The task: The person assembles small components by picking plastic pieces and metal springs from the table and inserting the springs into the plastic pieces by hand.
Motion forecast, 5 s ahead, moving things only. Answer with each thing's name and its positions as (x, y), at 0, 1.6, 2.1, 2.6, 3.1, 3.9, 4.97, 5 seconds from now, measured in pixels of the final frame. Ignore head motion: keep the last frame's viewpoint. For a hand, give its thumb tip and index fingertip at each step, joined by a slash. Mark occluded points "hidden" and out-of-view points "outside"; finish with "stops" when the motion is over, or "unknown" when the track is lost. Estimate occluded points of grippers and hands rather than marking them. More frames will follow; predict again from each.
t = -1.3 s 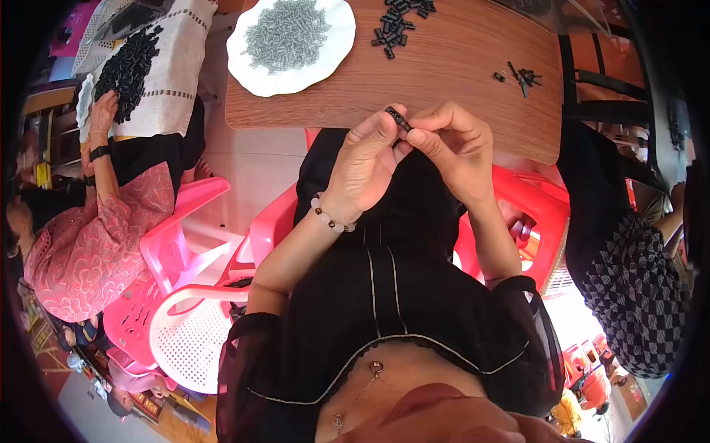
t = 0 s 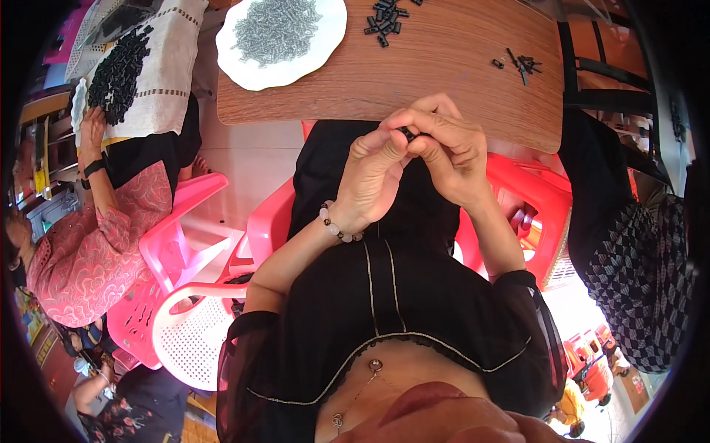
small black plastic piece: hidden (378, 41) (382, 40) (373, 68) (364, 101) (342, 97) (353, 107) (355, 109)
left hand: (393, 136)/(410, 133) (369, 96)/(385, 90) (374, 99)/(391, 93) (368, 94)/(382, 85) (349, 97)/(368, 93) (327, 92)/(349, 84) (336, 102)/(354, 77) (337, 103)/(354, 77)
right hand: (402, 148)/(393, 122) outside (383, 47)/(400, 43) (393, 99)/(395, 90) (330, 34)/(324, 28) (308, 22)/(308, 17) (375, 83)/(363, 80) (375, 85)/(363, 82)

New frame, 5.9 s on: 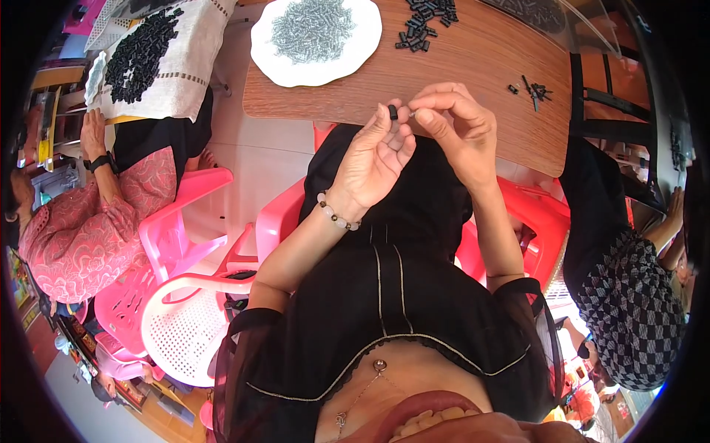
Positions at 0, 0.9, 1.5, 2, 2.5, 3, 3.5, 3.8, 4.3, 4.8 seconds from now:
small black plastic piece: (393, 112) (402, 117) (410, 121) (412, 118) (403, 112) (401, 111) (408, 112) (414, 113) (412, 116) (415, 121)
small black plastic piece: hidden hidden hidden hidden hidden hidden (444, 77) (442, 109) (431, 132) (426, 133)
left hand: (375, 110)/(394, 104) (394, 119)/(402, 100) (402, 120)/(414, 106) (399, 118)/(414, 119) (394, 109)/(403, 108) (392, 109)/(402, 108) (395, 108)/(410, 106) (401, 112)/(417, 107) (400, 118)/(413, 108) (400, 121)/(416, 117)
right hand: (421, 115)/(415, 104) (416, 127)/(414, 117) (428, 130)/(428, 123) (430, 129)/(433, 122) (447, 42)/(449, 35) (442, 38)/(438, 32) (450, 80)/(448, 71) (451, 120)/(448, 105) (438, 141)/(438, 127) (430, 146)/(433, 137)

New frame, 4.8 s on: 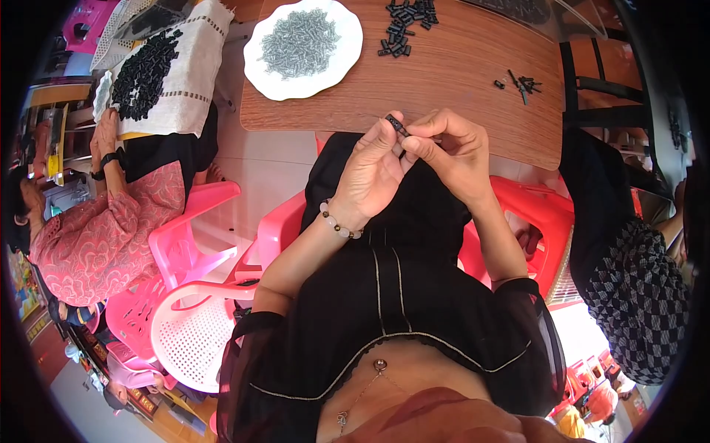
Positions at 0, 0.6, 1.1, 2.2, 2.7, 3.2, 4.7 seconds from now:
small black plastic piece: (394, 122) (396, 134) (403, 147) (405, 130) (458, 41) hidden hidden
small black plastic piece: (403, 132) (405, 143) (410, 152) (413, 135) (465, 45) hidden hidden
left hand: (379, 123)/(395, 118) (387, 138)/(399, 132) (393, 149)/(403, 146) (391, 135)/(407, 120) (377, 113)/(391, 101) (373, 115)/(387, 106) (379, 103)/(398, 106)
right hand: (408, 144)/(410, 135) (407, 149)/(411, 134) (402, 168)/(392, 137) (412, 155)/(423, 131) (470, 55)/(478, 48) outside (411, 92)/(400, 95)

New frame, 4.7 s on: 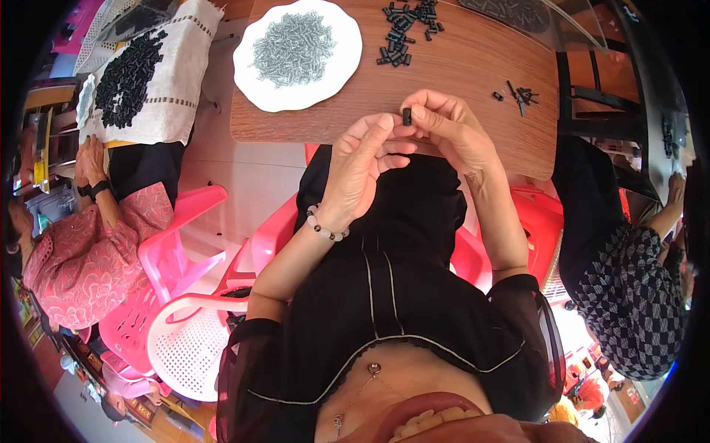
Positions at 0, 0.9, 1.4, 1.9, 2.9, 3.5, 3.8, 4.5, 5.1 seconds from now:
small black plastic piece: (407, 116) hidden hidden hidden hidden hidden hidden hidden (367, 91)
small metal spring: hidden hidden hidden hidden (321, 50) (303, 46) (308, 46) (342, 48) (375, 100)
left hand: (383, 119)/(400, 121) (394, 118)/(407, 119) (405, 120)/(415, 123) (400, 123)/(410, 122) (318, 63)/(311, 58) (302, 49)/(311, 53) (297, 45)/(308, 48) (305, 50)/(314, 43) (348, 87)/(365, 81)
right hand: (416, 108)/(403, 110) (330, 55)/(327, 38) (335, 55)/(330, 44) (331, 48)/(331, 42) (319, 46)/(317, 41) (318, 47)/(305, 32) (324, 47)/(311, 32) (348, 52)/(345, 32) (386, 103)/(385, 78)

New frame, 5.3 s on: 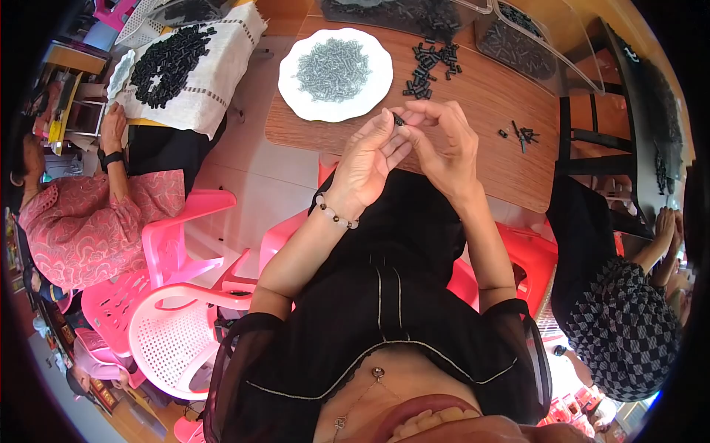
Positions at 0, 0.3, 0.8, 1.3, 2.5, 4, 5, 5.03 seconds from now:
small black plastic piece: (398, 120) (407, 136) (422, 151) (416, 150) (415, 143) (424, 162) (434, 173) (434, 173)
small black plastic piece: hidden hidden hidden hidden (435, 151) (430, 171) (438, 180) (437, 180)
left hand: (383, 112)/(398, 111) (395, 127)/(410, 130) (414, 148)/(427, 153) (406, 146)/(417, 150) (405, 139)/(418, 139) (415, 164)/(428, 161) (421, 167)/(436, 170) (420, 167)/(436, 170)
right hand: (410, 129)/(414, 106) (413, 143)/(418, 118) (422, 162)/(422, 146) (447, 97)/(446, 88) (437, 161)/(439, 145) (426, 180)/(435, 176) (431, 195)/(426, 160) (431, 195)/(426, 161)

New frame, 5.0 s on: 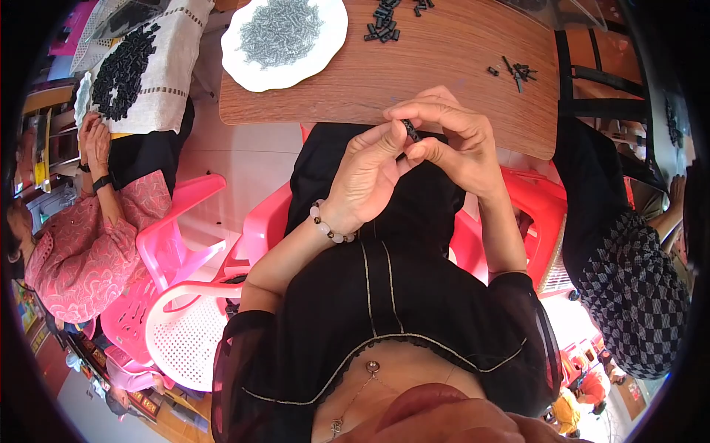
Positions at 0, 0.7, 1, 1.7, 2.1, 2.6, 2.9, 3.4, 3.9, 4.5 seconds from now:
small black plastic piece: (409, 128) (414, 139) (409, 129) (400, 94) (444, 14) hidden hidden hidden hidden hidden
small black plastic piece: (415, 136) (417, 143) (413, 136) (407, 98) (452, 18) hidden hidden hidden hidden hidden
small black plastic piece: hidden hidden hidden hidden hidden hidden hidden outside (384, 80) (360, 107)
left hand: (392, 124)/(412, 125) (397, 135)/(419, 137) (391, 124)/(416, 120) (385, 98)/(404, 92) (377, 83)/(392, 71) (373, 90)/(393, 80) (383, 90)/(403, 81) (383, 91)/(403, 82) (374, 88)/(390, 81) (345, 104)/(358, 102)
right hand: (408, 157)/(398, 115) (404, 160)/(399, 128) (406, 155)/(400, 115) (419, 105)/(421, 91) (462, 26)/(467, 21) outside outside outside (404, 85)/(400, 71) (358, 62)/(356, 53)

